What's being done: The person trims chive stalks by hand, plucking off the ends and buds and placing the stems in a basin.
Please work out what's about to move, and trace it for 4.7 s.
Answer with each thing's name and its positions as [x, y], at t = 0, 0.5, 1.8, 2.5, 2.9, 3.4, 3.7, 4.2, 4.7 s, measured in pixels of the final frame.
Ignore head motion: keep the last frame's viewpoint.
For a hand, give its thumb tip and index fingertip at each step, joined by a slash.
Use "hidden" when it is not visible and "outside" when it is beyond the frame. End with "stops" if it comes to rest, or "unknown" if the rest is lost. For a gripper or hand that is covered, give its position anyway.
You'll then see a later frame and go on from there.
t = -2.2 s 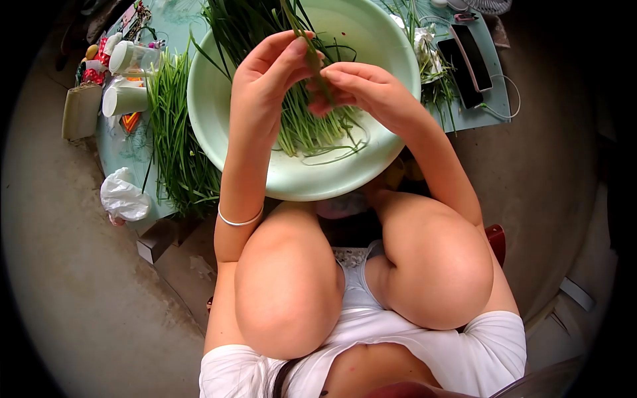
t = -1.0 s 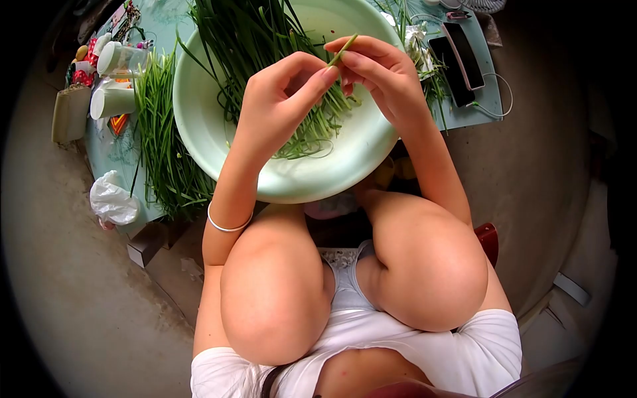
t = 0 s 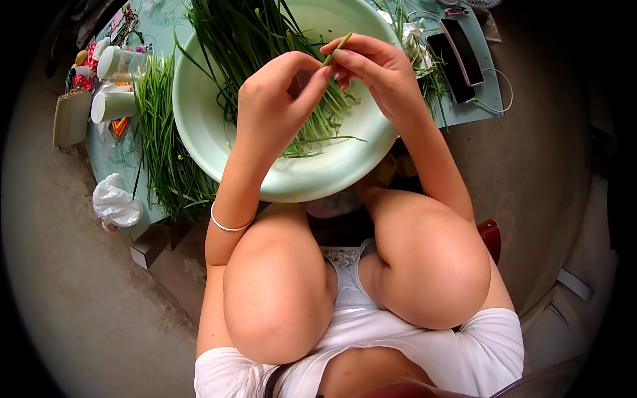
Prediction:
long green chive stalk: [323, 66] [323, 66] [321, 64] [333, 71] [325, 67] [329, 72] [301, 100] [300, 99] [306, 98]
left hand: [328, 74]/[317, 75] [326, 72]/[316, 73] [326, 71]/[324, 72] [337, 82]/[339, 89] [329, 78]/[326, 75] [332, 80]/[336, 88] [316, 73]/[330, 100] [306, 69]/[322, 104] [316, 67]/[328, 95]
right hand: [341, 54]/[324, 51] [345, 49]/[323, 50] [415, 31]/[403, 34] [354, 54]/[345, 52] [350, 53]/[339, 53] [345, 56]/[334, 59] [347, 62]/[332, 62] [347, 64]/[330, 64] [340, 65]/[327, 61]

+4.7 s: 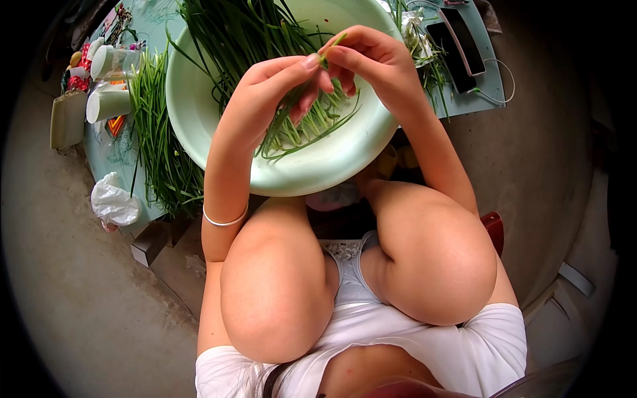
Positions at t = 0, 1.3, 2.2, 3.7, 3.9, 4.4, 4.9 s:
long green chive stalk: [302, 88] [296, 88] [297, 91] [310, 78] stops
left hand: [311, 55]/[324, 84] [311, 54]/[324, 84] [308, 57]/[313, 94] [339, 73]/[332, 65] [338, 71]/[331, 62] unknown
right hand: [336, 52]/[323, 49] [414, 16]/[387, 3] [382, 25]/[359, 35] [360, 46]/[354, 52] [393, 29]/[369, 46] [373, 40]/[356, 56] [391, 32]/[372, 45]

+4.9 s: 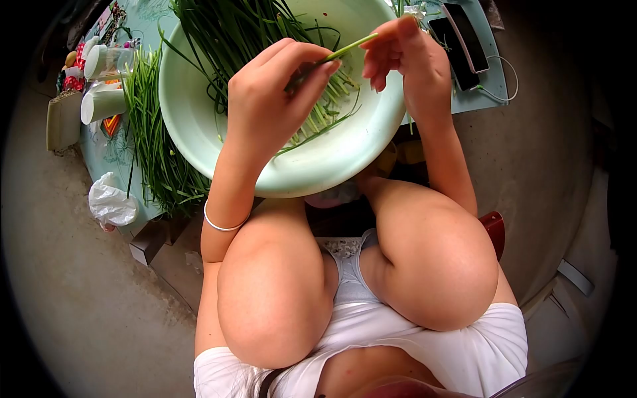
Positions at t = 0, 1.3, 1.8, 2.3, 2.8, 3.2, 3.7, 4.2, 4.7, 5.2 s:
long green chive stalk: [307, 72] [323, 65] [331, 62] [335, 64] [335, 64] [262, 36] [103, 23] [176, 13] [214, 38] [230, 47]
right hand: [395, 27]/[373, 40] [373, 41]/[354, 48] [391, 29]/[367, 34] [376, 35]/[360, 54] [377, 35]/[360, 48] [393, 25]/[375, 33] [193, 69]/[160, 72] [205, 24]/[193, 34] [272, 69]/[255, 78] [289, 70]/[268, 75]

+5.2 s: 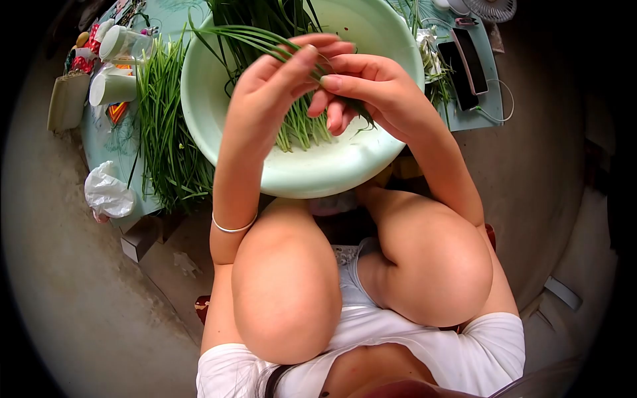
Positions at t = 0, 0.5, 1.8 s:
left hand: [286, 37]/[317, 35] [282, 39]/[316, 41] [268, 40]/[301, 37]
right hand: [332, 76]/[308, 78] [356, 61]/[319, 80] [390, 82]/[366, 84]

